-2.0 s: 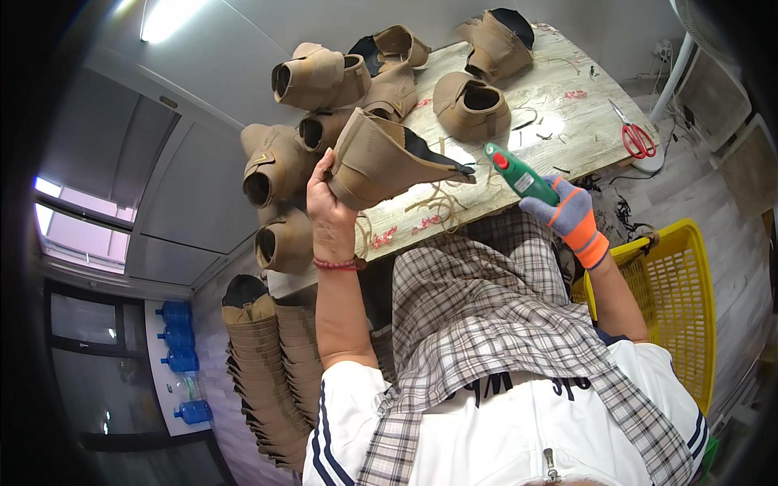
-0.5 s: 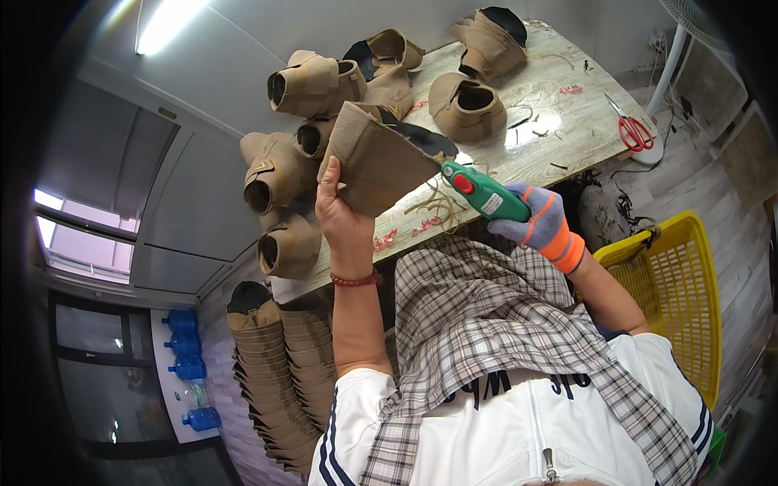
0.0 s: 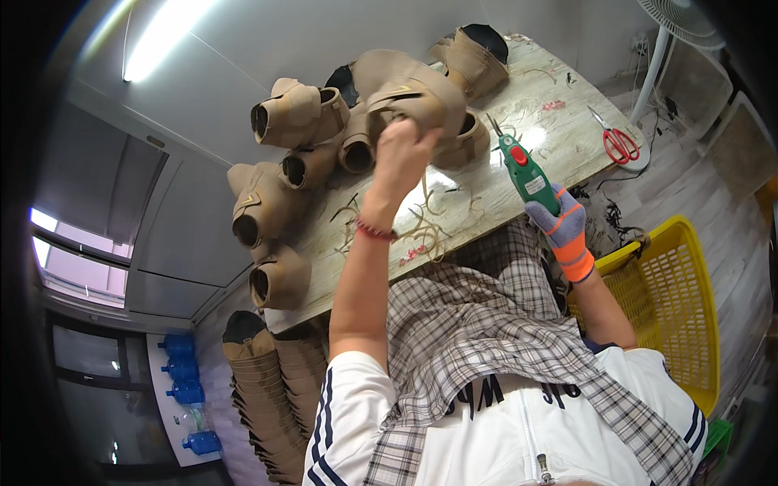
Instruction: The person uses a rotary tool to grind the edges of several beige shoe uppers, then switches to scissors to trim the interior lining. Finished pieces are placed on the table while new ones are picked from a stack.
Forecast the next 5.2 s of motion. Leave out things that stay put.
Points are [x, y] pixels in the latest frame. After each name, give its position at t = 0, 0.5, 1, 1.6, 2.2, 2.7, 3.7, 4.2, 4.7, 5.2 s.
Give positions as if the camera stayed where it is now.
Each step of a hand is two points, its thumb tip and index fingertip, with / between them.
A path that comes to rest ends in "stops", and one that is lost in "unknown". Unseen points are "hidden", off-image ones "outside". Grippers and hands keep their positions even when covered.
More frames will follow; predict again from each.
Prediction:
green electric trimming tool: [528, 176] [549, 178] [561, 181] [561, 182] [567, 173] [521, 186] [455, 236] [421, 254] [402, 249] [397, 223]
beige shoe upper: [407, 97] [448, 83] stops
beige shoe upper: [464, 140] [402, 86] [400, 89] [409, 117] stops
beige shoe upper: [469, 67] [469, 67] [469, 67] [473, 63] [477, 108] [353, 159] [334, 228] [315, 248] [286, 263] [302, 243]
left hand: [439, 133]/[422, 136] [414, 123]/[408, 119] [440, 101]/[434, 101] [479, 85]/[467, 93] [464, 139]/[466, 126] [293, 183]/[302, 168] [285, 238]/[295, 224] [273, 268]/[280, 250] [288, 299]/[277, 278] [348, 287]/[346, 276]
right hand: [523, 206]/[531, 193] [544, 205]/[549, 193] [554, 203]/[562, 197] [554, 201]/[561, 197] [562, 192]/[567, 195] [517, 218]/[533, 189] [465, 265]/[473, 225] [436, 285]/[437, 244] [413, 286]/[418, 245] [405, 260]/[418, 230]

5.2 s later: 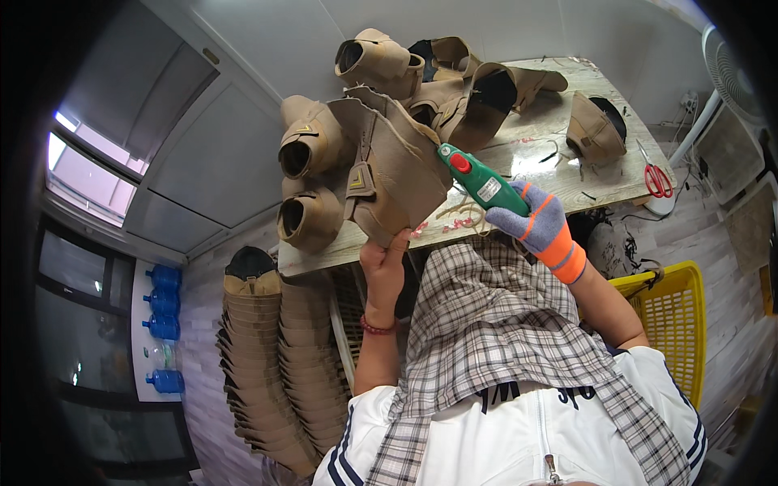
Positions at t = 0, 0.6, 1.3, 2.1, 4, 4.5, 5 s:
green electric trimming tool: [481, 182] [504, 155] [575, 152] [544, 160] [518, 169] [535, 151] [575, 132]
beige shoe upper: [391, 170] [414, 162] [434, 61] [378, 88] [434, 110] [445, 105] [446, 64]
left hand: [407, 234]/[406, 223] [418, 242]/[425, 224] [422, 68]/[423, 57] [312, 85]/[325, 72] [419, 148]/[413, 122] [455, 173]/[455, 162] [438, 123]/[433, 105]
right hand: [484, 216]/[494, 196] [506, 179]/[510, 186] [572, 166]/[573, 173] [539, 189]/[560, 166] [515, 201]/[527, 177] [533, 176]/[536, 178] [578, 147]/[571, 156]

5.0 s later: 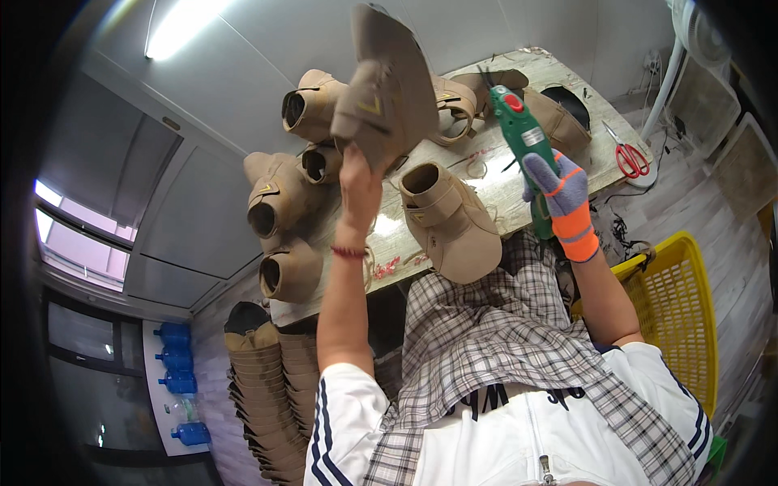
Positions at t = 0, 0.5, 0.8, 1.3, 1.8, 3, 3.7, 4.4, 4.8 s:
green electric trimming tool: [525, 140] [582, 145] [615, 159] [642, 171] [624, 176] [544, 175] [550, 203] [517, 246] [499, 248]
beige shoe upper: [450, 224] [446, 223] [390, 61] [410, 82] stops
beige shoe upper: [387, 95] [412, 73] hidden hidden hidden hidden hidden hidden hidden
beige shoe upper: [559, 122] [559, 122] [559, 122] [557, 120] [537, 121] [460, 133] [415, 208] [388, 223] [391, 224]
left hand: [388, 158]/[380, 141] [440, 195]/[426, 194] [345, 57]/[336, 75] [533, 142]/[532, 149] [509, 155]/[503, 140] [456, 201]/[450, 196] [351, 203]/[363, 191] [331, 217]/[346, 210] [336, 220]/[350, 211]
right hand: [529, 157]/[527, 165] [588, 164]/[581, 176] [616, 180]/[607, 183] [645, 191]/[629, 193] [619, 194]/[612, 205] [546, 200]/[545, 204] [549, 230]/[561, 211] [524, 271]/[533, 241] [507, 273]/[515, 241]

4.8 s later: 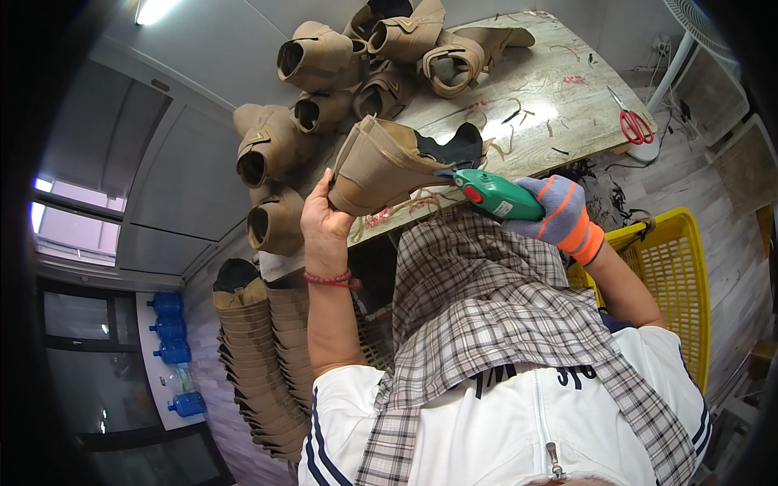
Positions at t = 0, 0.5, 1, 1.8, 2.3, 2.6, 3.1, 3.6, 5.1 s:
green electric trimming tool: [498, 197] [471, 187] [515, 157] [501, 159] [506, 160] [503, 158] [510, 149] [521, 184] [491, 155]
beige shoe upper: [384, 165] [353, 159] [228, 78] [242, 82] [228, 68] [217, 55] [331, 128] [373, 154] [388, 120]
beige shoe upper: hidden hidden hidden hidden [278, 58] [281, 88] stops
left hand: [326, 169]/[341, 160] [313, 187]/[318, 167] [256, 111]/[240, 105] [222, 83]/[221, 81] [227, 63]/[222, 64] [201, 61]/[201, 62] [269, 156]/[276, 136] [312, 173]/[319, 158] [402, 191]/[391, 165]
right hand: [506, 224]/[515, 191] [480, 222]/[487, 185] [513, 193]/[521, 169] [501, 191]/[510, 169] [508, 193]/[519, 168] [503, 191]/[512, 167] [514, 183]/[533, 142] [529, 212]/[542, 176] [492, 195]/[502, 161]

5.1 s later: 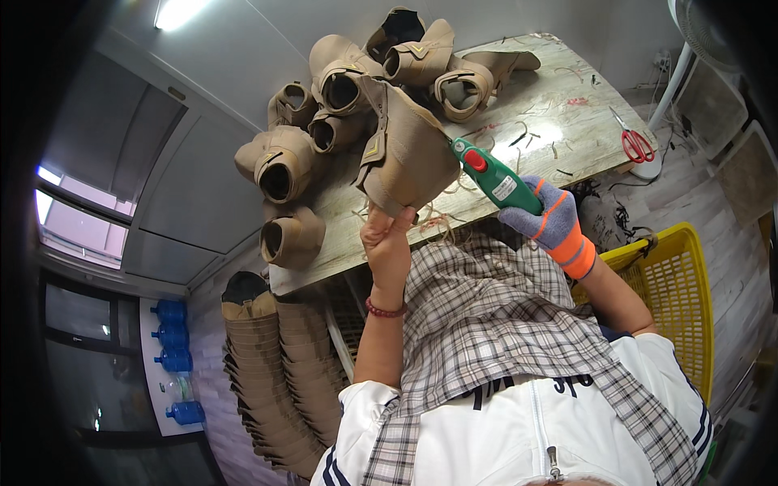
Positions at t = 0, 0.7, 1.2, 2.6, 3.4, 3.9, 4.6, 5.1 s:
green electric trimming tool: [496, 179] [517, 158] [594, 171] [568, 129] stops
red-handled scissors: [633, 139] [633, 139] [633, 139] [650, 152] [632, 136] [492, 243] [488, 268] [497, 239]
beige shoe upper: [404, 148] [401, 179] [426, 180] [405, 294] [421, 304] [433, 308] [442, 298] [445, 296]
left hand: [411, 212]/[400, 186] [402, 243]/[401, 245] [426, 201]/[416, 202] [342, 306]/[350, 293] [359, 310]/[370, 302] [391, 325]/[400, 316] [424, 300]/[417, 289] [419, 298]/[417, 286]
right hand: [497, 217]/[507, 184] [524, 183]/[530, 186] [593, 180]/[594, 192] [615, 127]/[621, 123] [631, 138]/[640, 144] [519, 242]/[514, 226] [512, 265]/[502, 253] [517, 245]/[511, 227]

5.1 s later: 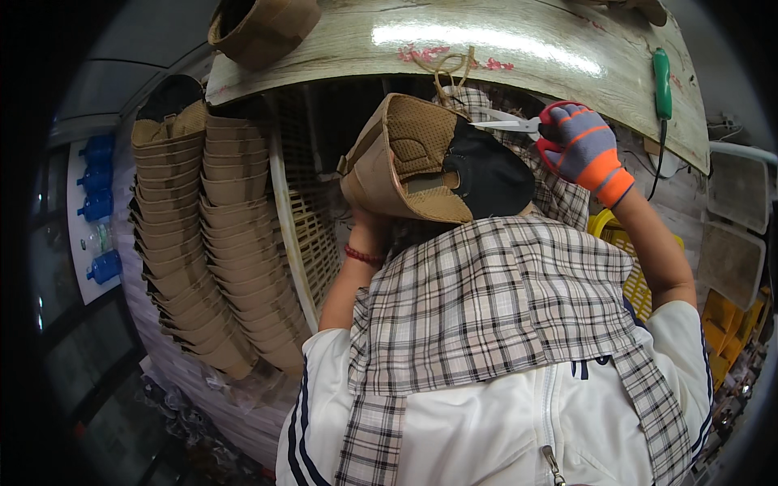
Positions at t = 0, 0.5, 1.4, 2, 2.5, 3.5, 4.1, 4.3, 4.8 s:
red-handled scissors: [530, 126] [517, 137] [489, 145] [493, 159] [466, 187] [482, 176] [442, 182] [456, 176] [460, 183]
beige shoe upper: [419, 162] [418, 163] [414, 157] [406, 161] [402, 168] [401, 166] [393, 171] [398, 170] [401, 175]
left hand: [385, 153]/[387, 136] [391, 156]/[384, 138] [381, 149]/[377, 134] [361, 157]/[362, 138] [373, 190]/[369, 173] [368, 199]/[370, 184] [370, 208]/[371, 198] [377, 206]/[382, 196] [381, 213]/[383, 196]
right hand: [540, 147]/[545, 122] [528, 153]/[529, 128] [505, 151]/[505, 118] [509, 172]/[510, 150] [487, 200]/[489, 177] [504, 183]/[505, 162] [462, 186]/[458, 168] [473, 183]/[474, 164] [470, 213]/[481, 178]

